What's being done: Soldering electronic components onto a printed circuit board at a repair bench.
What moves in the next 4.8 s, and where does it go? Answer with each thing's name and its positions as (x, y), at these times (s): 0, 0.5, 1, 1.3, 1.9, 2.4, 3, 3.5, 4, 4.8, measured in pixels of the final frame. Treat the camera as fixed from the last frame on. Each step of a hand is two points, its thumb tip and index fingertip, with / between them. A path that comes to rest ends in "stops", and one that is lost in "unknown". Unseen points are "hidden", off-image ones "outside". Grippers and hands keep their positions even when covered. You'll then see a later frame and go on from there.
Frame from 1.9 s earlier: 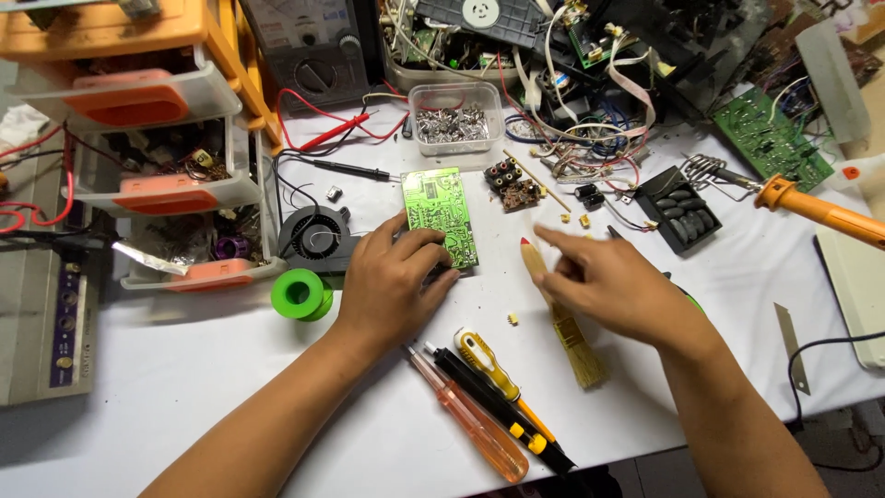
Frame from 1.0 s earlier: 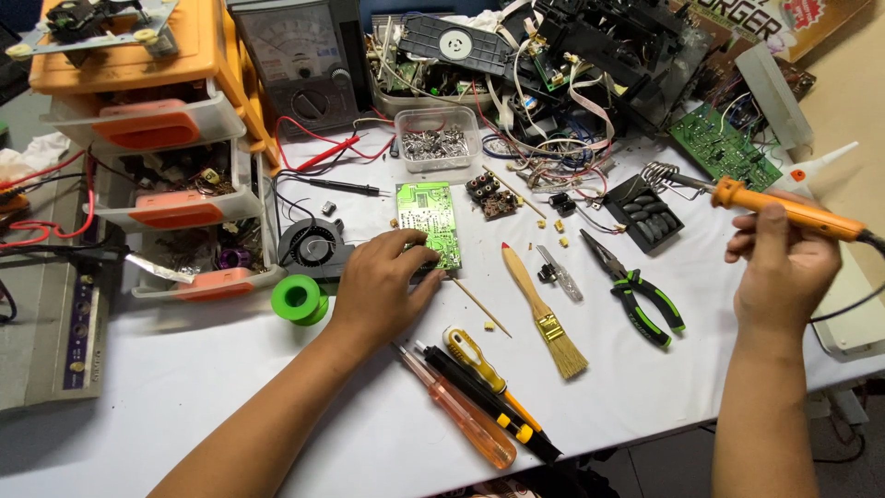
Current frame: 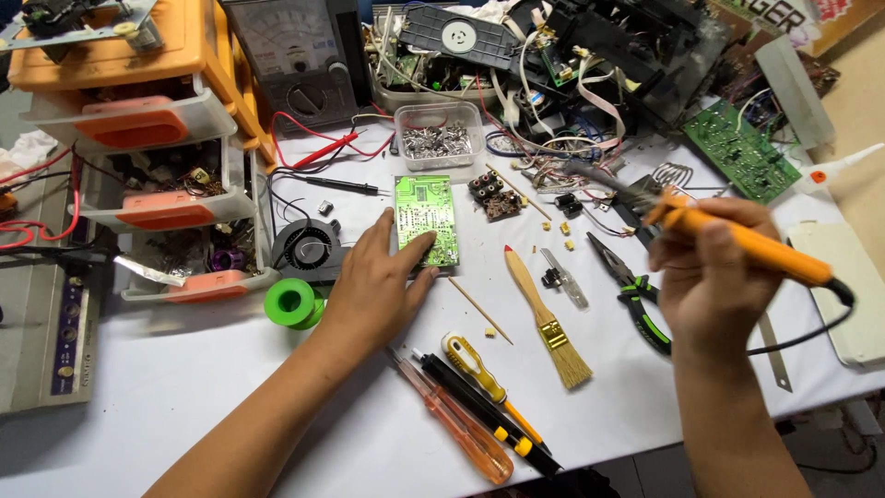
orange soldering iron: (726, 238) (600, 298) (582, 321) (582, 321) (576, 326) (571, 334) (574, 336) (571, 335) (573, 333) (592, 328)
right hand: (711, 224)/(708, 212) (569, 287)/(568, 277) (554, 304)/(556, 294) (554, 305)/(555, 293) (544, 312)/(549, 300) (538, 317)/(541, 308) (542, 318)/(546, 309) (539, 316)/(540, 308) (541, 314)/(542, 305) (557, 308)/(562, 296)

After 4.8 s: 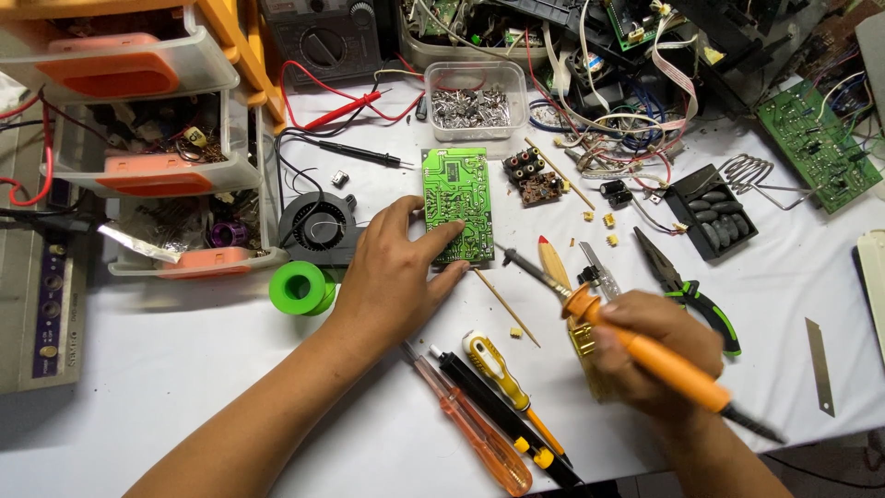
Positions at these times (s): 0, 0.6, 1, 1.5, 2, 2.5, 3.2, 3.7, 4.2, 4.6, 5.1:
green and brown circuit board: (458, 205) (474, 207) (486, 205) stops
orange soldering iron: (639, 347) (690, 226) (673, 217) (666, 236) (641, 244) stops
left hand: (462, 265)/(460, 223) (450, 265)/(454, 222) (449, 259)/(454, 216) (451, 260)/(445, 200) (444, 251)/(445, 209) stops
right hand: (603, 324)/(611, 310) (658, 240)/(647, 217) (646, 237)/(646, 205) (630, 248)/(623, 234) (605, 253)/(602, 243) stops

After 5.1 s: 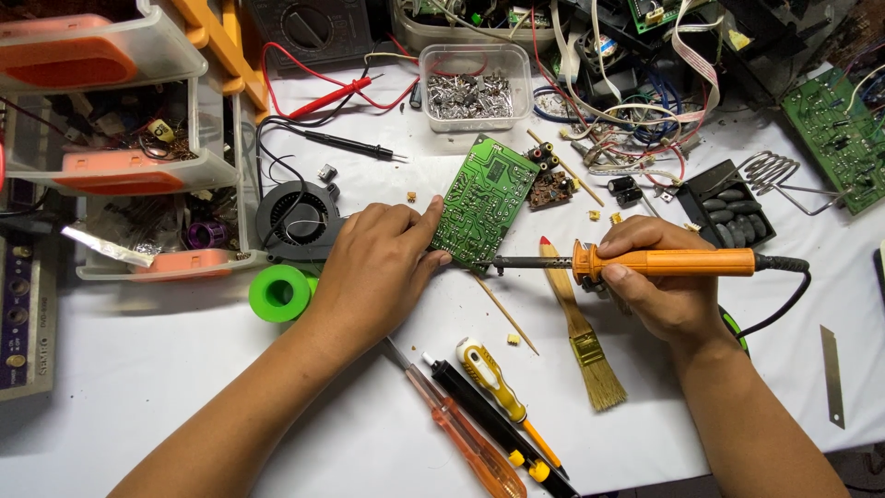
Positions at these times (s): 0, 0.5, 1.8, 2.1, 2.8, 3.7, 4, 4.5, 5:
green and brown circuit board: (485, 205) (486, 205) (476, 209) (478, 213) (484, 219) (461, 151) (474, 169) (473, 200) (471, 202)
orange soldering iron: (651, 261) (651, 262) hidden outside outside outside stops
left hand: (440, 254)/(439, 208) (439, 254)/(438, 209) (440, 260)/(432, 200) (450, 272)/(439, 208) (449, 265)/(446, 210) (409, 216)/(399, 144) (430, 239)/(408, 162) (432, 263)/(418, 196) (434, 275)/(417, 200)

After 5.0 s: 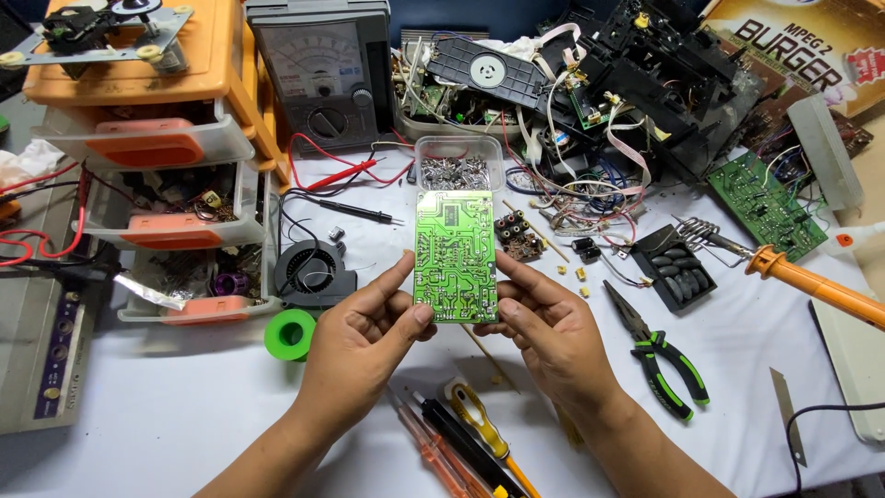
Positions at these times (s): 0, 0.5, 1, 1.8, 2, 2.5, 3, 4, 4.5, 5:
green and brown circuit board: (455, 256) (458, 251) (458, 252) (452, 287) (451, 287) (458, 297) (447, 316) (446, 309) (428, 291) (421, 283)
left hand: (425, 313)/(412, 254) (429, 314)/(413, 256) (428, 314)/(414, 254) (418, 299)/(427, 301) (416, 298)/(425, 301) (424, 307)/(432, 308) (400, 290)/(408, 279) (438, 314)/(439, 265) (418, 297)/(418, 261) (410, 288)/(408, 253)
right hand: (504, 305)/(495, 256) (506, 309)/(500, 255) (505, 310)/(498, 255) (501, 301)/(490, 289) (481, 326)/(482, 295) (481, 321)/(493, 300) (480, 318)/(481, 288) (482, 311)/(481, 280) (619, 257)/(614, 226) (610, 304)/(595, 291)

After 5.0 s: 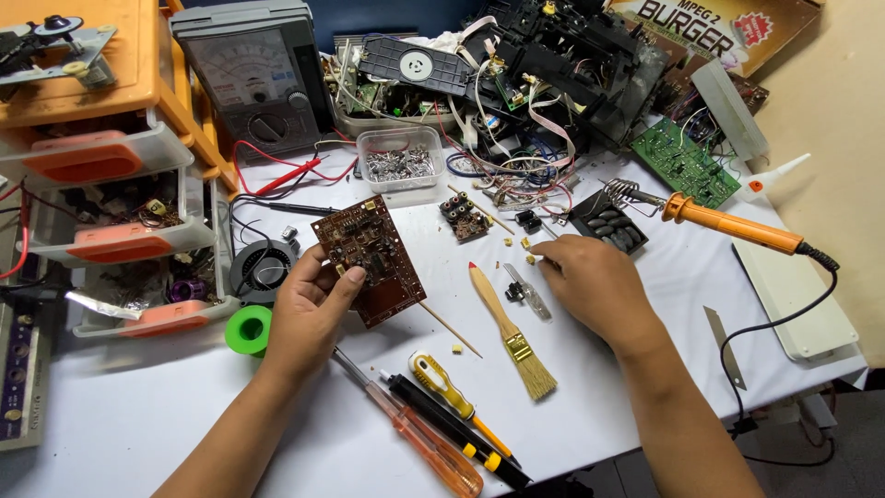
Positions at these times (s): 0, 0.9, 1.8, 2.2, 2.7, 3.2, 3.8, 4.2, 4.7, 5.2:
green and brown circuit board: (369, 261) (366, 261) (399, 284) stops
small yellow connector: (531, 259) (477, 218) (437, 257) (438, 255) (437, 256) (439, 255) (436, 256) stops
left hand: (359, 267)/(354, 236) (357, 271)/(350, 240) (395, 295)/(393, 264) (385, 286)/(384, 253) (382, 289)/(383, 257) (387, 289)/(386, 259) stops
right hand: (548, 262)/(534, 253) (482, 227)/(482, 203) (439, 266)/(437, 245) (441, 266)/(437, 245) (441, 269)/(439, 245) (443, 267)/(439, 246) (440, 271)/(436, 246) stops

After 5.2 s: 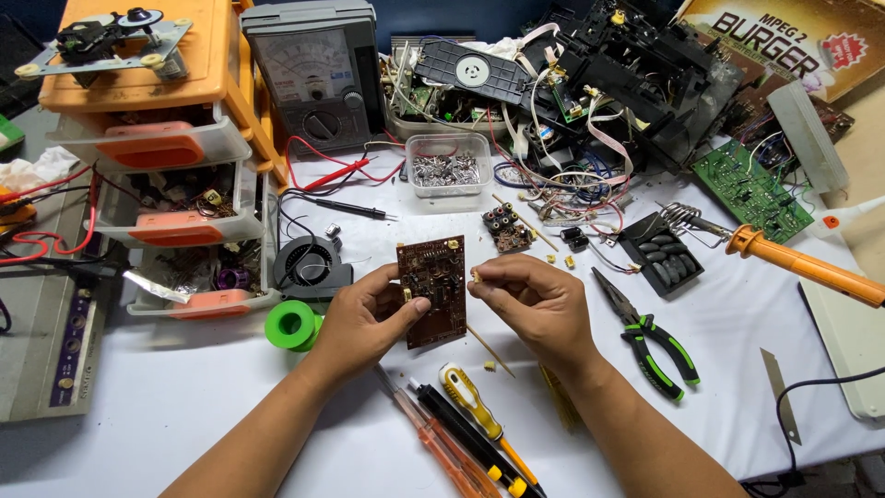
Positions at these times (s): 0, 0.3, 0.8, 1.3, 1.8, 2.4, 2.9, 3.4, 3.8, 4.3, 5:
green and brown circuit board: (433, 292) (432, 292) (430, 288) (423, 282) (416, 273) (414, 269) (416, 268) (411, 265) (402, 254) (391, 249) (396, 260)
small yellow connector: (476, 275) (475, 277) (476, 277) (479, 271) (480, 270) (470, 278) (470, 276) (471, 272) (473, 274) (463, 289) (465, 285)
left hand: (426, 301)/(427, 275) (427, 301)/(428, 273) (424, 297)/(425, 267) (421, 292)/(420, 260) (405, 280)/(403, 248) (394, 279)/(397, 249) (395, 279)/(397, 249) (389, 278)/(392, 249) (384, 272)/(381, 241) (376, 278)/(368, 254) (412, 288)/(425, 303)
right hand: (481, 290)/(481, 267) (480, 289)/(487, 254) (481, 290)/(483, 263) (486, 279)/(484, 259) (486, 275)/(481, 262) (475, 282)/(469, 269) (477, 282)/(470, 268) (477, 284)/(473, 261) (477, 284)/(477, 262) (465, 296)/(462, 278) (470, 296)/(469, 277)

